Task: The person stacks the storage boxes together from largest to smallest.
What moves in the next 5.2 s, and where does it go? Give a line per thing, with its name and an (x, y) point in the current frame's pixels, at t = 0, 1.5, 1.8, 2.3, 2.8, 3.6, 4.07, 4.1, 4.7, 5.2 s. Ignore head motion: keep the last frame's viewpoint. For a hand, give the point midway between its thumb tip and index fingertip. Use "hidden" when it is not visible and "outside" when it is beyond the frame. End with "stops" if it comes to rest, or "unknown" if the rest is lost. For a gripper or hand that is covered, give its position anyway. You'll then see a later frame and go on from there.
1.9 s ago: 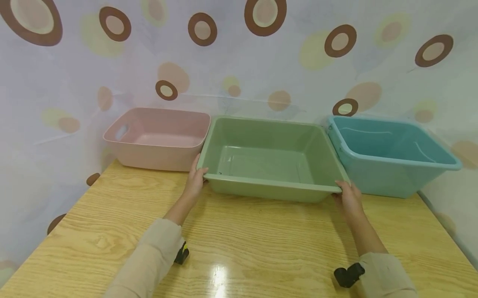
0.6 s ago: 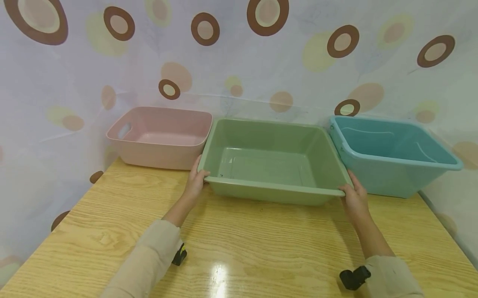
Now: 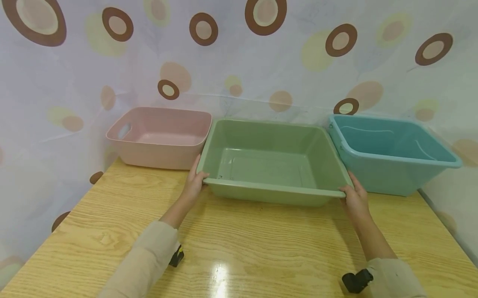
green plastic storage box: (272, 164) (272, 168) (272, 168) (271, 169) (271, 171) (271, 172) stops
left hand: (209, 163) (209, 168) (209, 168) (208, 169) (207, 170) (206, 173) stops
right hand: (347, 177) (348, 181) (348, 182) (349, 183) (349, 186) (350, 188) (351, 190) stops

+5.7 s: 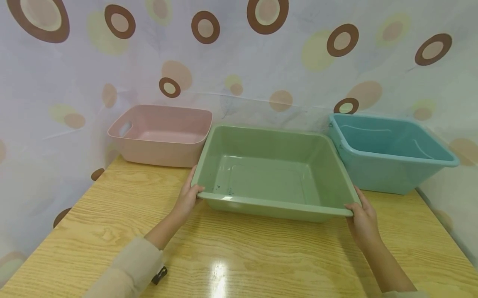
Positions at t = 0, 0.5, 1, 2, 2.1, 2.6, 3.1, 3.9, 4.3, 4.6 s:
green plastic storage box: (271, 175) (270, 176) (271, 178) (271, 180) (271, 180) (271, 182) (270, 183) stops
left hand: (205, 175) (205, 176) (204, 178) (203, 180) (203, 180) (203, 182) (202, 184) stops
right hand: (352, 192) (351, 193) (352, 195) (353, 198) (354, 199) (353, 200) (354, 202) stops

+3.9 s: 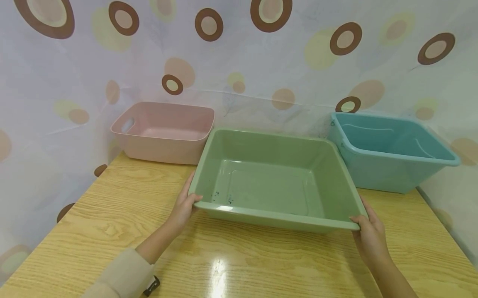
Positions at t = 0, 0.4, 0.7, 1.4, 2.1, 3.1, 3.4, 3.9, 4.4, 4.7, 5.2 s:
left hand: (204, 182) (204, 183) (203, 183) (203, 185) (203, 187) (201, 189) (201, 189) (201, 190) (202, 189) (201, 188) (192, 180)
right hand: (356, 201) (357, 202) (356, 203) (357, 204) (358, 207) (358, 209) (360, 211) (360, 211) (361, 208) (366, 207) (379, 200)

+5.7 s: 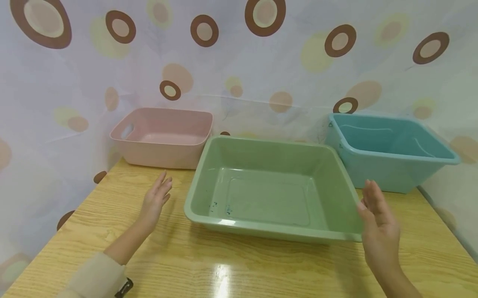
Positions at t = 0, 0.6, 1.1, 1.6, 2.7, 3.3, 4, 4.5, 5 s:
left hand: (177, 175) (157, 167) (146, 164) (137, 160) (119, 153) (114, 144) (120, 138) (139, 135) (142, 140)
right hand: (365, 190) (329, 174) (314, 167) (293, 163) (250, 143) (240, 137) (224, 135) (219, 140) (221, 142)

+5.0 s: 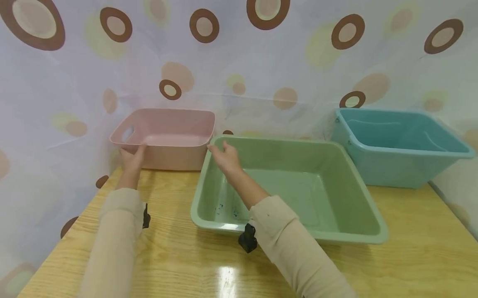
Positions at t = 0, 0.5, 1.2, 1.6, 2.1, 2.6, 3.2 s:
pink plastic storage box: (165, 139) (165, 138) (165, 138) (162, 140) (159, 144) (157, 146) hidden
left hand: (142, 142) (148, 143) (146, 143) (143, 145) (140, 148) (128, 146) unknown
right hand: (224, 142) (221, 144) (220, 147) (220, 147) (219, 150) (212, 150) unknown

